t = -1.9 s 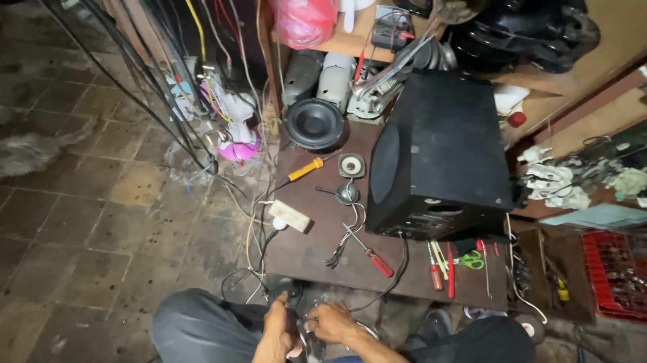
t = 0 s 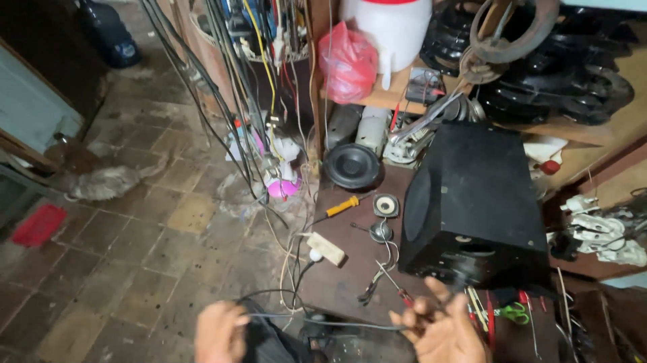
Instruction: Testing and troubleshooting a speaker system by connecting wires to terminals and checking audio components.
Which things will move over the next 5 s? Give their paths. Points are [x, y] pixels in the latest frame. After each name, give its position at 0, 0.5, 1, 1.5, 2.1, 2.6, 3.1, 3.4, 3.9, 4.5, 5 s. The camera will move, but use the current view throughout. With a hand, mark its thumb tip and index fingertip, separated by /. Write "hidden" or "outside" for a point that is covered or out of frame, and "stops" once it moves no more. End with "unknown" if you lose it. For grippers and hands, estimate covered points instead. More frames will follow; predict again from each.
cream power strip: [327, 248] [329, 242] [311, 237] [293, 255] [295, 259] [295, 260] [296, 258] [297, 257] [296, 258] [301, 257] [321, 234]
black power cord with plug: [349, 324] [382, 332] [402, 337] [312, 274] [300, 268] [300, 269] [302, 269] [302, 269] [301, 272] [306, 272] hidden
left hand: [247, 321]/[245, 311] [334, 254]/[309, 233] [319, 236]/[299, 242] [271, 250]/[302, 255] [279, 257]/[302, 260] [282, 257]/[304, 263] [288, 259]/[306, 263] [291, 260]/[303, 260] [291, 263]/[304, 269] [299, 264]/[307, 275] [346, 233]/[304, 243]

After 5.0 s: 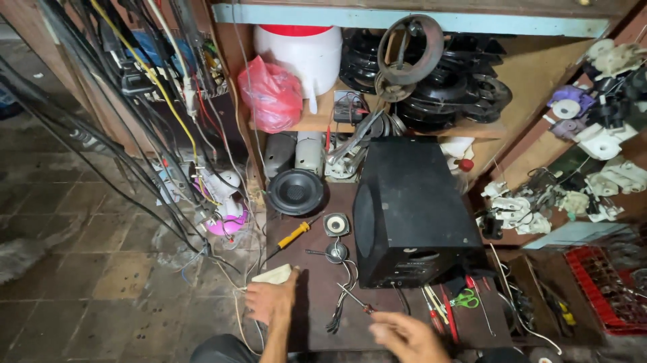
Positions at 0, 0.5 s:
left hand: [298, 267]/[257, 288] [315, 252]/[312, 251]
right hand: [381, 336]/[375, 318] [462, 320]/[455, 291]

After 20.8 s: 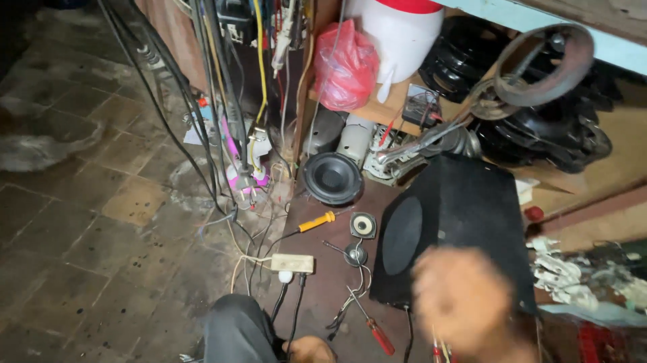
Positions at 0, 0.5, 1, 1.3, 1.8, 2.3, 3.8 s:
red-handled screwdriver: [373, 326] [372, 329] [366, 352] [367, 333] hidden hidden [369, 346]
small thin black tool: [333, 246] [333, 246] [333, 246] [333, 246] [337, 253] [339, 343] [455, 346]
right hand: [426, 272]/[422, 266] [375, 346]/[376, 328] outside/[363, 351] [364, 342]/[368, 328] [347, 272]/[346, 252] [360, 347]/[366, 349] [452, 362]/[447, 351]

